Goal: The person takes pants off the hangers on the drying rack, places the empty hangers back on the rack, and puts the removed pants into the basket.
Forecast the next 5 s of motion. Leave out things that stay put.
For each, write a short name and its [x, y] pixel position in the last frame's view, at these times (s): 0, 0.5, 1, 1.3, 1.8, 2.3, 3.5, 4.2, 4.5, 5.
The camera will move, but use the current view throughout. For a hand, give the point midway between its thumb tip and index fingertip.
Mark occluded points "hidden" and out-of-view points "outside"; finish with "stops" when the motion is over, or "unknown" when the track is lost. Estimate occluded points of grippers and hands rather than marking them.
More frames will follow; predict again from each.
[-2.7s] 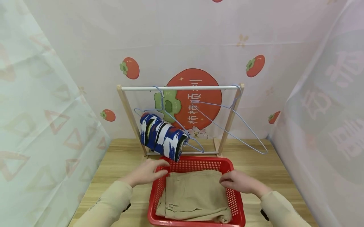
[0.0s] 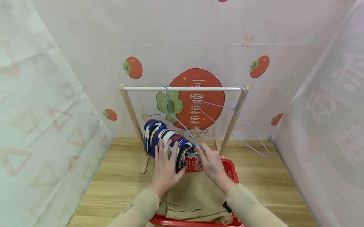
blue and white patterned pants: [168, 144] [168, 148] [170, 148] [172, 144] [175, 143] [177, 152] [175, 143] [171, 146] [167, 145] [167, 151]
light blue wire hanger: [172, 129] [174, 130] [177, 130] [181, 126] [186, 124] [188, 132] [196, 131] [194, 137] [194, 138] [188, 142]
left hand: [179, 157] [174, 166] [177, 163] [179, 160] [184, 162] [186, 169] [193, 157] [184, 154] [182, 153] [177, 149]
right hand: [192, 151] [194, 152] [199, 154] [204, 153] [212, 154] [215, 160] [214, 169] [216, 170] [217, 169] [214, 169]

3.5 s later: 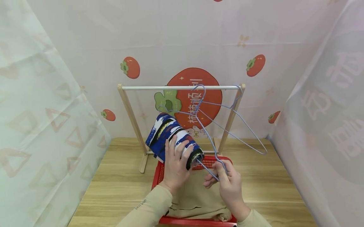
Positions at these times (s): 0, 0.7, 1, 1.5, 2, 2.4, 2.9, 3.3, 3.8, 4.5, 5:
blue and white patterned pants: [173, 142] [169, 145] [165, 144] [165, 150] [164, 149] [165, 150] [165, 150] [177, 146] [181, 144] [183, 152] [184, 153]
light blue wire hanger: [193, 129] [193, 135] [193, 136] [188, 141] [185, 140] [187, 139] [186, 140] [184, 142] [195, 142] [206, 133] [207, 123]
left hand: [191, 155] [183, 152] [180, 152] [176, 148] [174, 146] [176, 148] [176, 149] [171, 139] stops
right hand: [212, 166] [214, 167] [215, 166] [212, 167] [211, 164] [216, 161] [216, 162] [213, 165] [226, 164] [237, 160] [239, 151]

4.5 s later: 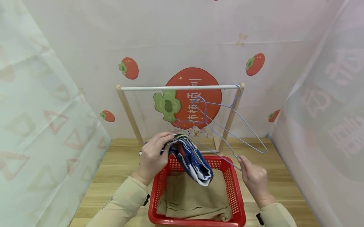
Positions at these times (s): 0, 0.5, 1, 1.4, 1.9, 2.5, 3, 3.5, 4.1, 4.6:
blue and white patterned pants: [183, 153] [183, 154] [185, 152] [185, 152] [187, 149] [191, 140] [196, 139] [196, 148] [197, 161] [196, 174]
light blue wire hanger: [206, 134] [207, 124] [209, 121] [212, 124] [204, 122] stops
left hand: [170, 140] [170, 139] [170, 137] [171, 137] [175, 135] [183, 136] [184, 138] [182, 147] [180, 170] [182, 192]
right hand: [237, 160] [239, 151] [239, 146] [241, 142] [204, 161] [213, 145] [218, 143] [213, 154] [208, 179] [204, 194]

